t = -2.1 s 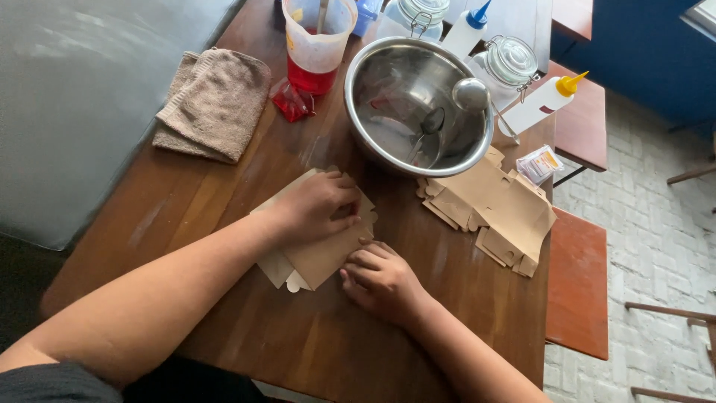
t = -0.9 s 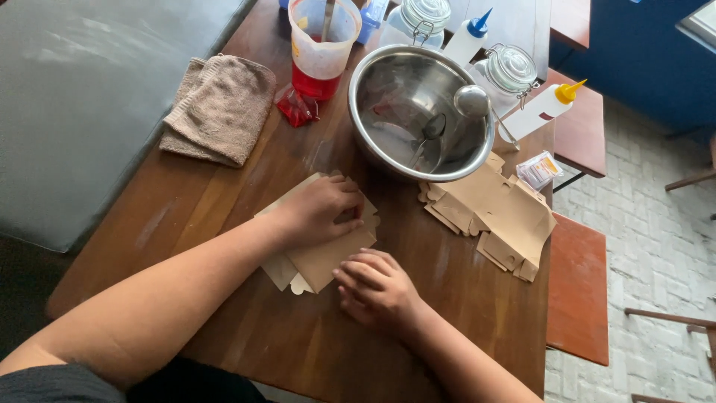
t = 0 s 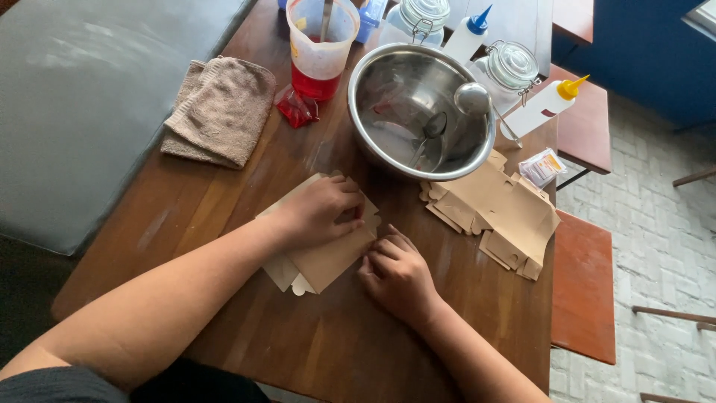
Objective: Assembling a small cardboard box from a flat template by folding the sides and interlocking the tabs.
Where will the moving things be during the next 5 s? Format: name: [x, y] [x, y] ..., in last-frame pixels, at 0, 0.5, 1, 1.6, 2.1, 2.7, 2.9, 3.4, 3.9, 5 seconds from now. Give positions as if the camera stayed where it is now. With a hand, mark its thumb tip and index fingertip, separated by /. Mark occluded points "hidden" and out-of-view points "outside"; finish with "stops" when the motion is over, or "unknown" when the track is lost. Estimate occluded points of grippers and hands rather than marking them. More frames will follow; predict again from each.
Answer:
right hand: [368, 254]/[371, 265] [328, 295]/[326, 294] [352, 270]/[354, 276] [337, 292]/[331, 283] [342, 282]/[345, 286] [363, 261]/[364, 265] [368, 255]/[370, 260] [334, 293]/[336, 289] [321, 306]/[320, 303] [351, 270]/[354, 273]

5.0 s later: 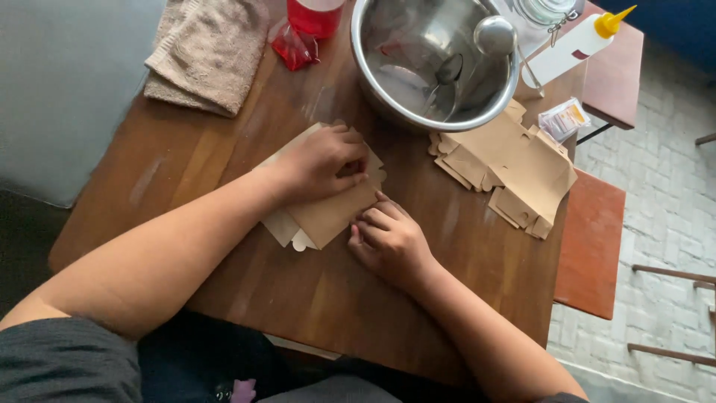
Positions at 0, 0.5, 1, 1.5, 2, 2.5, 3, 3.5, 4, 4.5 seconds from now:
left hand: [363, 178]/[355, 168] [364, 178]/[358, 169] [363, 178]/[358, 168] [362, 179]/[358, 166] [362, 178]/[360, 167] [363, 175]/[359, 168] [361, 177]/[358, 169] [361, 178]/[360, 168] [364, 176]/[360, 168] [346, 114]/[360, 139]
right hand: [354, 225]/[357, 229] [323, 257]/[323, 249] [346, 237]/[349, 238] [366, 224]/[362, 217] [347, 234]/[350, 234] [362, 236]/[360, 233] [346, 239]/[352, 243] [369, 213]/[371, 220] [333, 254]/[334, 250] [360, 223]/[363, 226]

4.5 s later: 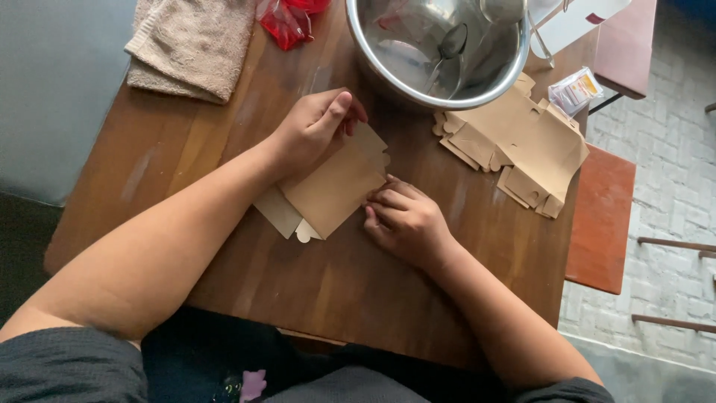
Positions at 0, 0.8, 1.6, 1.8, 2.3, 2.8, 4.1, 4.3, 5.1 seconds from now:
flat brown cardboard box template: [323, 185] [316, 179] [321, 194] [332, 211] [332, 202] [368, 233] [339, 219] stops
left hand: [346, 93]/[362, 120] [308, 124]/[334, 124] [365, 204]/[377, 176] [369, 217]/[385, 189] [342, 192]/[354, 179] [364, 196]/[361, 182] [374, 203]/[364, 135] stops
right hand: [366, 208]/[368, 211] [372, 196]/[374, 163] [375, 198]/[389, 183] [381, 198]/[389, 185] [451, 167]/[447, 161] [403, 194]/[412, 170] [376, 215]/[380, 214] [383, 221]/[382, 215] [385, 215]/[380, 201]

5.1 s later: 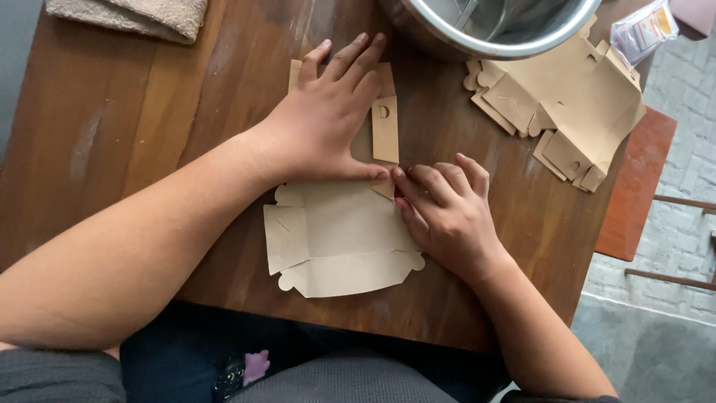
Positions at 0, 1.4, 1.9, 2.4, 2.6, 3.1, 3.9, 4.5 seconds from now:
left hand: [388, 178]/[377, 82] [391, 184]/[397, 79] unknown
right hand: [400, 192]/[395, 175] [402, 189]/[402, 192] [396, 197]/[398, 189] [397, 195]/[401, 187] [399, 197]/[400, 192] [403, 185]/[404, 170] [403, 184]/[407, 172] [394, 213]/[401, 201]

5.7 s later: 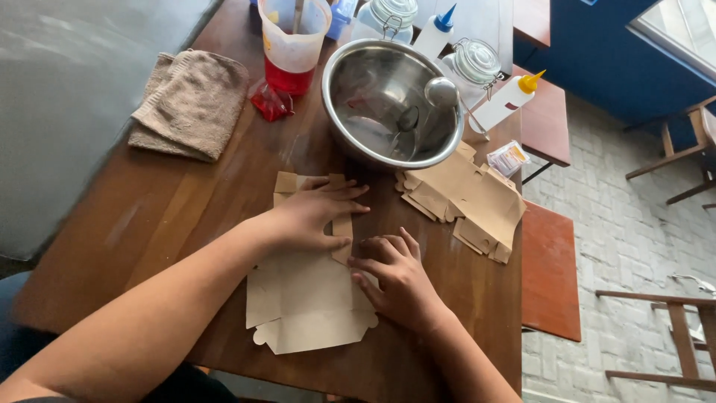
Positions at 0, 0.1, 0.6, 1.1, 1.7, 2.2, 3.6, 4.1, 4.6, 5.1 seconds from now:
left hand: [348, 242]/[362, 213] [348, 242]/[362, 212] [347, 238]/[360, 212] [347, 240]/[360, 211] [338, 232]/[360, 214] [337, 232]/[366, 213] [340, 226]/[348, 209] [338, 225]/[350, 215] [341, 225]/[354, 217] [333, 227]/[352, 214]
right hand: [354, 275]/[352, 263] [356, 273]/[350, 261] [350, 266]/[349, 247] [351, 270]/[351, 264] [348, 272]/[348, 258] [351, 274]/[351, 277] [355, 254]/[353, 244] [351, 274]/[348, 268] [355, 255]/[348, 249] [353, 269]/[348, 268]

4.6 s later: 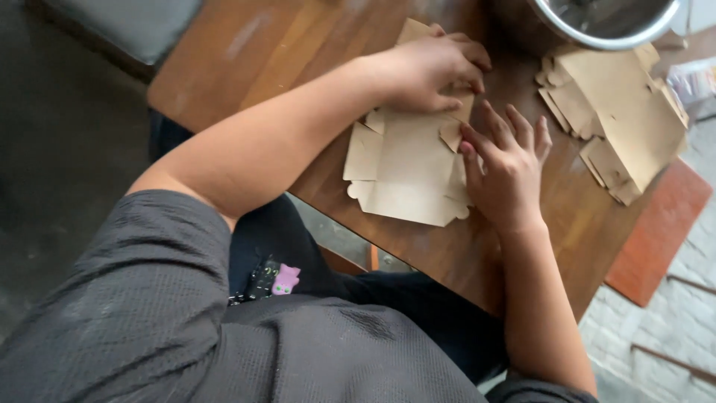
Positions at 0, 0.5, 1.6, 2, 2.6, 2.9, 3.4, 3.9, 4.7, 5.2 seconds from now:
flat brown cardboard box template: [413, 132] [416, 133] [437, 122] [434, 112] [430, 116] stops
left hand: [463, 103]/[479, 97] [452, 102]/[478, 93] [378, 118]/[378, 132] [412, 149]/[412, 151] [399, 114]/[452, 94] [401, 125]/[463, 115] [400, 119]/[454, 116] [398, 118]/[446, 109] stops
right hand: [468, 141]/[462, 131] [464, 154]/[455, 152] [442, 200]/[462, 155] [464, 155]/[480, 141] [448, 161]/[470, 123] [447, 164]/[464, 123] [452, 165]/[471, 125] [454, 142]/[464, 106] [461, 150]/[466, 119] [460, 143]/[463, 104]

